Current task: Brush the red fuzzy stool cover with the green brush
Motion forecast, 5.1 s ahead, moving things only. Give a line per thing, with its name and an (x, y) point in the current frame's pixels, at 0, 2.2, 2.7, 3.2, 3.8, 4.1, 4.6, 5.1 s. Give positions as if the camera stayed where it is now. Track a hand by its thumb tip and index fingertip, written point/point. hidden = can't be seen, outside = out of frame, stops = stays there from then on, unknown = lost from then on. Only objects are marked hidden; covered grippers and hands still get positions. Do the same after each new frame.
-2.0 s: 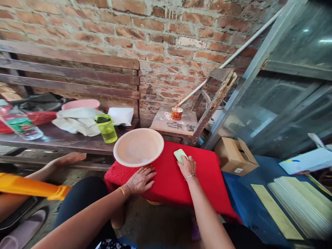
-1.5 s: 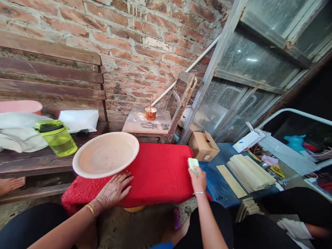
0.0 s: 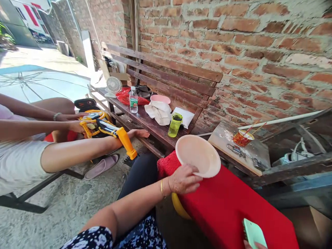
light green brush: hidden (207, 197) (226, 215) (235, 209) (234, 200) (217, 184) (219, 180) outside
left hand: (198, 185)/(202, 179) (181, 150)/(180, 148) stops

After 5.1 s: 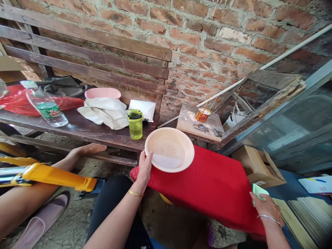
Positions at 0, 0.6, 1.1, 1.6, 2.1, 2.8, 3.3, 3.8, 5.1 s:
light green brush: (260, 192) (208, 190) (234, 194) (247, 196) (200, 168) (195, 152) (250, 170) (255, 183) (237, 181)
left hand: (152, 152)/(150, 150) (152, 152)/(151, 150) (152, 152)/(151, 150) (155, 153)/(152, 150) (154, 154)/(151, 150) (154, 153)/(150, 150) (152, 154)/(148, 150) (144, 153)/(148, 151) (164, 182)/(167, 178)
right hand: (257, 191)/(265, 197) (207, 200)/(207, 194) (229, 199)/(232, 197) (241, 198)/(244, 197) (200, 174)/(200, 170) (193, 157)/(194, 153) (245, 169)/(248, 171) (254, 180)/(252, 181) (236, 187)/(235, 182)

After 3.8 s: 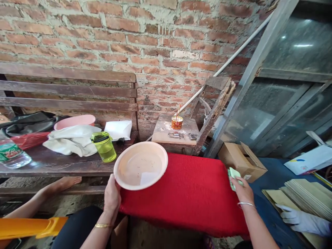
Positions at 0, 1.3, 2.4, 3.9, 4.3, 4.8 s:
light green brush: (234, 178) (219, 181) (198, 172) (225, 199) (238, 204) (258, 214)
left hand: (114, 174)/(121, 172) (141, 202)/(146, 196) (172, 193)/(173, 182) (174, 191)/(174, 181) stops
right hand: (232, 175)/(233, 177) (218, 187)/(217, 182) (199, 179)/(198, 174) (222, 207)/(223, 200) (235, 211)/(236, 206) (252, 214)/(254, 214)

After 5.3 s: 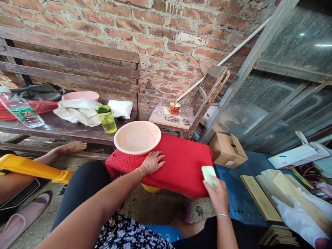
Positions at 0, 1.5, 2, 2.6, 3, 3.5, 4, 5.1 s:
light green brush: (210, 176) (172, 168) (183, 162) (185, 163) (206, 169) (190, 168) (177, 167) (170, 164)
left hand: (163, 162)/(164, 156) (159, 164)/(163, 163) (162, 161)/(165, 157) stops
right hand: (206, 180)/(210, 177) (168, 178)/(174, 170) (181, 168)/(184, 164) (180, 167)/(184, 164) (200, 169)/(204, 170) (185, 170)/(189, 169) (175, 170)/(179, 168) (167, 169)/(170, 165)

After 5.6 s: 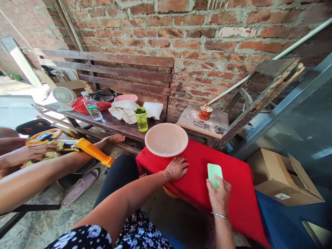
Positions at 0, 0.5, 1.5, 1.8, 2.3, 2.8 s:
light green brush: (215, 175) (238, 187) (227, 174) (198, 158) (204, 158) (232, 169)
left hand: (187, 169)/(189, 165) (187, 171)/(189, 165) (176, 191)/(182, 172) stops
right hand: (210, 178)/(214, 176) (230, 187)/(233, 190) (215, 171)/(219, 172) (196, 163)/(198, 160) (200, 161)/(204, 160) (224, 166)/(228, 170)

